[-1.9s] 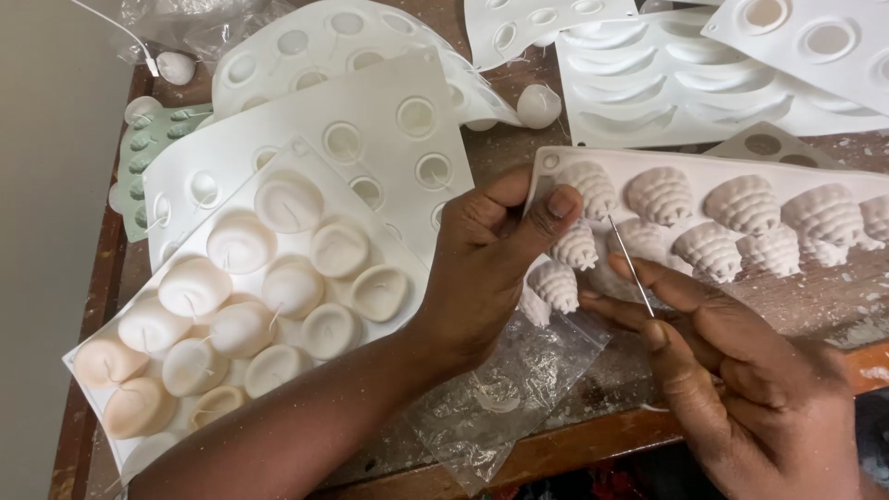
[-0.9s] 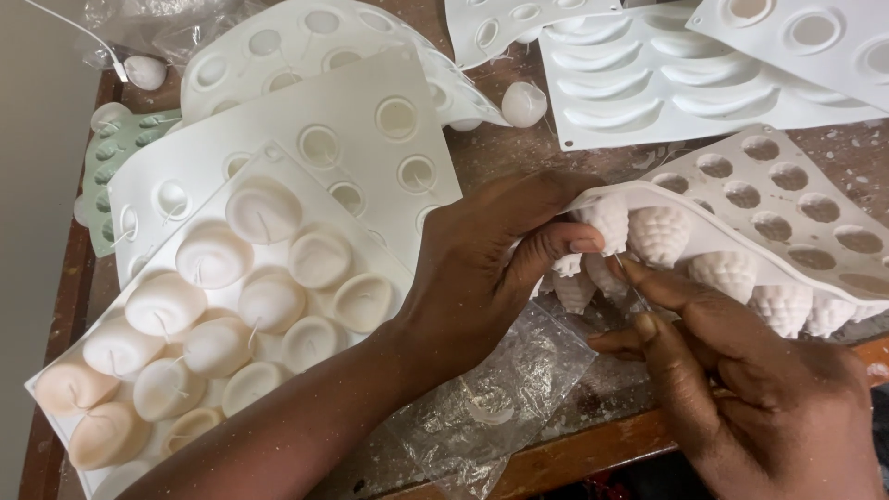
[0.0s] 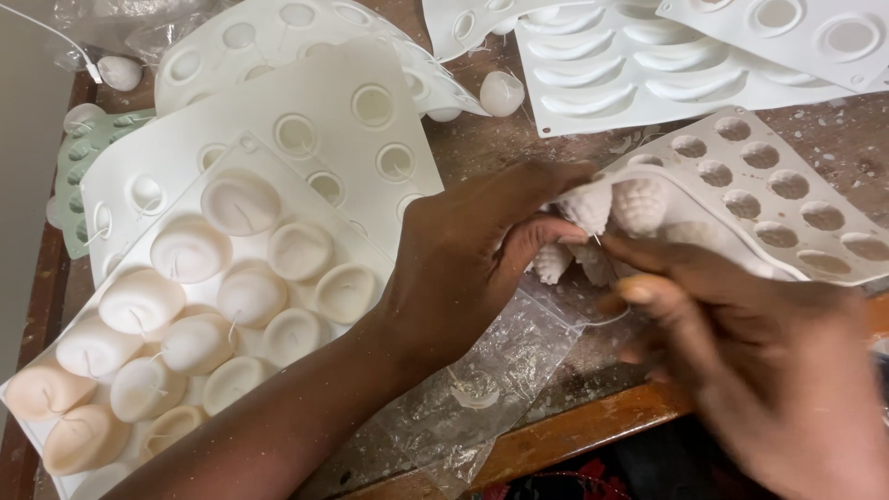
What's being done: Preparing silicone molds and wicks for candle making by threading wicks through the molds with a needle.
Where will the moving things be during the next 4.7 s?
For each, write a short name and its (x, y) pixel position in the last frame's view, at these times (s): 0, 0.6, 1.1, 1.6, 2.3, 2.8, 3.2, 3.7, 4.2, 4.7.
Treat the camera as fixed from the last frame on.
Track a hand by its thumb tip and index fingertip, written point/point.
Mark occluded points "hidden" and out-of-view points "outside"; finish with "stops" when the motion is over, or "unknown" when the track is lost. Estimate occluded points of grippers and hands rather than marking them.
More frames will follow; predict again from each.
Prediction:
pale pink berry-shaped silicone mold: (722, 206) (685, 269) (704, 278) (689, 277) (672, 277) (668, 269) (670, 270) (668, 263) (665, 267) (676, 266)
metal needle: (599, 240) (626, 296) (604, 326) (593, 165) (599, 139) (601, 104) (609, 96) (601, 115) (593, 133) (585, 149)
short white wick: (604, 321) (628, 352) (620, 396) (584, 334) (575, 306) (572, 290) stops
left hand: (571, 226)/(586, 167) (580, 256)/(620, 210) (585, 300)/(615, 249) (569, 269)/(586, 202) (562, 258)/(562, 219) (562, 251)/(567, 207) (566, 250)/(573, 205) (562, 245)/(570, 192) (562, 249)/(590, 208) (564, 252)/(584, 201)
right hand: (667, 281)/(644, 262) (626, 195)/(595, 196) (588, 211)/(554, 213) (610, 169)/(583, 160) (609, 113)/(591, 135) (593, 122)/(579, 133) (602, 101)/(587, 113) (611, 118)/(593, 133) (609, 213)/(594, 213) (600, 199)/(572, 210)

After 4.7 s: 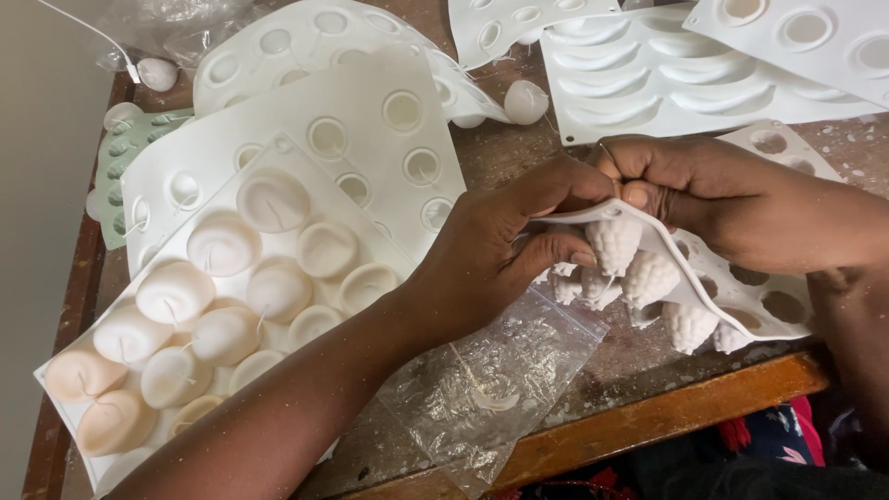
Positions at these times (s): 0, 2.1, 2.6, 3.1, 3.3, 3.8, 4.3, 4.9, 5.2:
pale pink berry-shaped silicone mold: (694, 264) (674, 300) stops
metal needle: (608, 156) hidden hidden hidden hidden hidden hidden (524, 211) (571, 163)
short white wick: hidden hidden hidden hidden hidden (469, 184) (525, 192) (508, 228) (489, 231)
white banana-shaped silicone mold: (664, 76) hidden hidden (743, 41) (742, 43) (710, 78) (672, 93) stops
white mold with large round cavities: (806, 33) hidden hidden (863, 69) (869, 70) (797, 32) stops
white mold with small round cavities: (520, 21) (520, 21) outside outside outside (519, 18) stops
left hand: (588, 247)/(609, 199) (454, 18)/(472, 15) (468, 59)/(483, 33) (521, 50)/(512, 47) (503, 46)/(505, 45) (484, 141)/(480, 150) (516, 224)/(507, 197) (502, 224)/(489, 164) (489, 209)/(475, 146)

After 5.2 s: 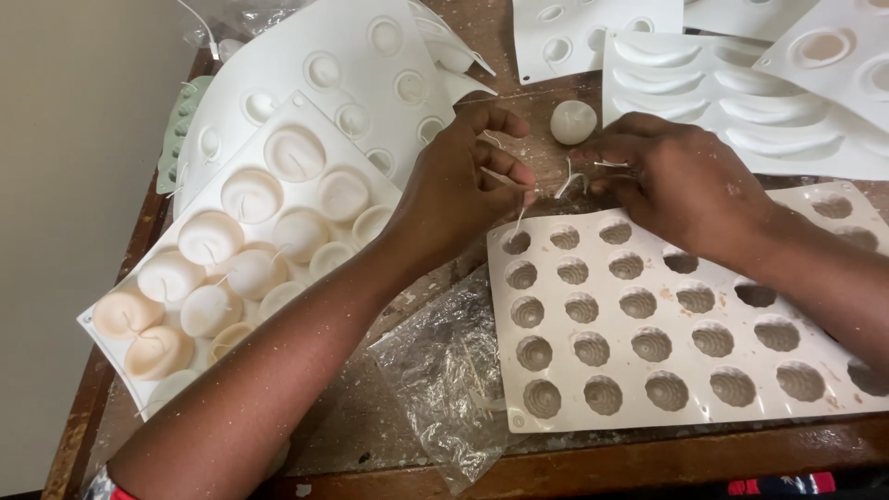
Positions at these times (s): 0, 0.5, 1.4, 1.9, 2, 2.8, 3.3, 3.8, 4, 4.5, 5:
metal needle: (608, 164) hidden hidden hidden hidden (534, 144) (524, 138) hidden hidden hidden hidden
short white wick: (521, 215) (544, 217) (586, 219) (588, 210) (588, 208) (591, 192) (573, 167) (594, 145) (592, 147) (591, 132) (593, 172)
left hand: (524, 194)/(519, 133) (536, 173)/(540, 122) (614, 174)/(607, 157) (640, 154)/(626, 137) (634, 131)/(620, 123) (575, 158)/(564, 174) (571, 156)/(569, 164) (563, 148)/(588, 164) (572, 155)/(596, 170) (563, 154)/(565, 160) (525, 108)/(514, 101)
right hand: (624, 198)/(589, 172) (569, 187)/(547, 197) (580, 191)/(571, 189) (581, 185)/(570, 185) (591, 180)/(572, 184) (584, 179)/(627, 111) (605, 159)/(592, 142) (605, 136)/(589, 137) (600, 136)/(585, 139) (610, 123)/(594, 135) (595, 143)/(577, 156)

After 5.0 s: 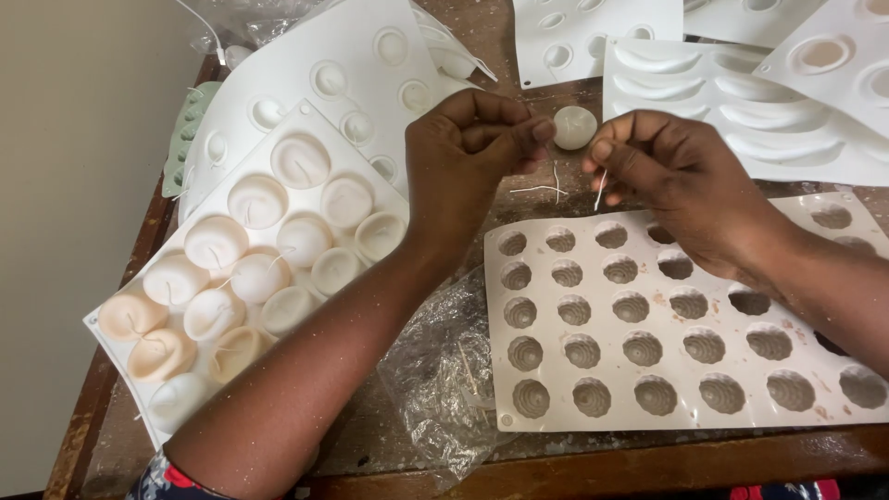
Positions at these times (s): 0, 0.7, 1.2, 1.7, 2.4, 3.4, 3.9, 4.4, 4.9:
metal needle: hidden (566, 205) (568, 207) (563, 210) (577, 208) (577, 213) stops
short white wick: (601, 185) (603, 177) (608, 175) (611, 177) (606, 152) (592, 195) (595, 185) (589, 160) (589, 168)
left hand: (537, 121)/(525, 114) (590, 167)/(584, 156) (596, 169)/(588, 161) (591, 169)/(585, 163) (599, 176)/(588, 173) (606, 173)/(585, 150) (589, 149)/(571, 130) (576, 141)/(570, 132) (589, 157)/(576, 157)
right hand: (604, 156)/(586, 169) (606, 145)/(593, 145) (610, 145)/(593, 147) (610, 145)/(596, 147) (613, 151)/(599, 159) (603, 169)/(586, 167) (601, 177)/(592, 181) (600, 176)/(589, 182) (600, 179)/(594, 177)

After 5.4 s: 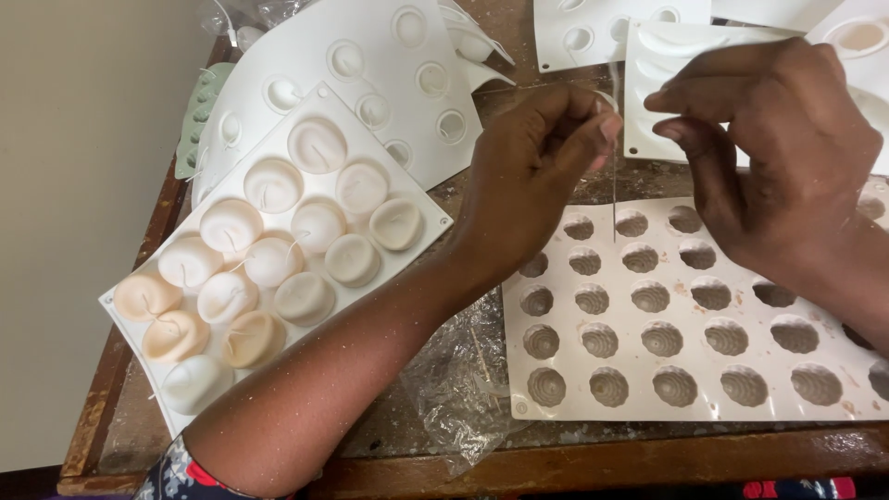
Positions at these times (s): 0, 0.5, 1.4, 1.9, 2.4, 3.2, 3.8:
pale pink berry-shaped silicone mold: (706, 300) (706, 300) (724, 292) (812, 237) (797, 215) (813, 246) (814, 252)
metal needle: (614, 194) (615, 206) (786, 9) (687, 305) (695, 289) (674, 294) (669, 281)
short white wick: hidden hidden hidden (621, 306) (630, 298) (607, 292) (611, 290)
short white wick: (614, 94) (564, 115) (807, 149) hidden hidden hidden hidden
left hand: (619, 121)/(611, 139) (566, 118)/(577, 146) (609, 408)/(613, 373) (646, 218)/(653, 255) (651, 206)/(663, 238) (667, 215)/(665, 195) (669, 227)/(671, 207)
right hand: (666, 99)/(679, 102) (648, 159)/(598, 168) (835, 67)/(819, 56) (726, 366)/(729, 332) (723, 357)/(718, 320) (703, 357)/(704, 311) (686, 329)/(682, 291)

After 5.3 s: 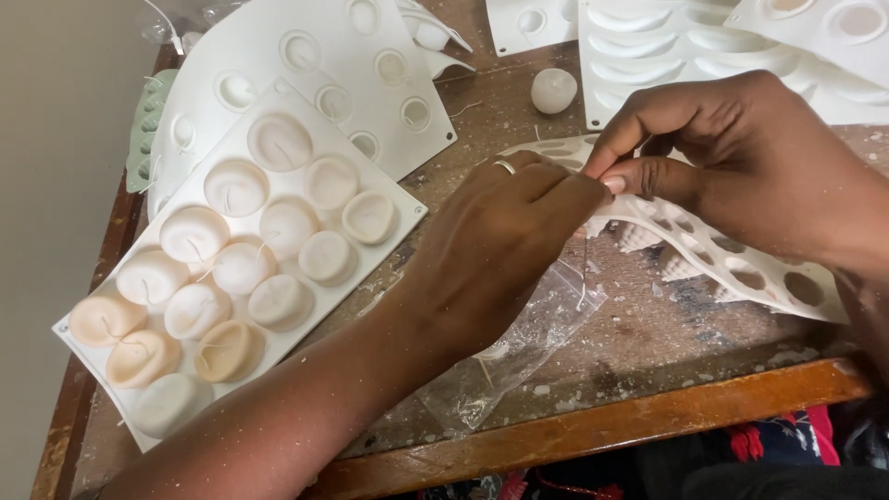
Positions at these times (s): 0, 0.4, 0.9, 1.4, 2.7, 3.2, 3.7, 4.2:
pale pink berry-shaped silicone mold: (694, 239) (684, 234) (689, 220) (684, 222) (701, 210) (701, 211) (701, 211) (670, 219)
metal needle: (585, 257) (581, 270) (577, 285) (573, 300) hidden hidden (592, 187) (674, 102)
short white wick: (581, 294) (564, 296) (573, 299) (567, 341) hidden hidden (580, 229) (604, 170)
left hand: (572, 207)/(596, 186) (540, 214)/(553, 201) (573, 231)/(565, 210) (576, 256)/(575, 232) (577, 259)/(589, 236) (577, 248)/(588, 231) (575, 266)/(587, 255) (550, 270)/(580, 225)
right hand: (616, 185)/(600, 177) (606, 203)/(588, 198) (598, 221)/(588, 214) (611, 185)/(595, 193) (585, 216)/(578, 221) (588, 216)/(578, 208) (586, 191)/(588, 189) (654, 100)/(646, 106)

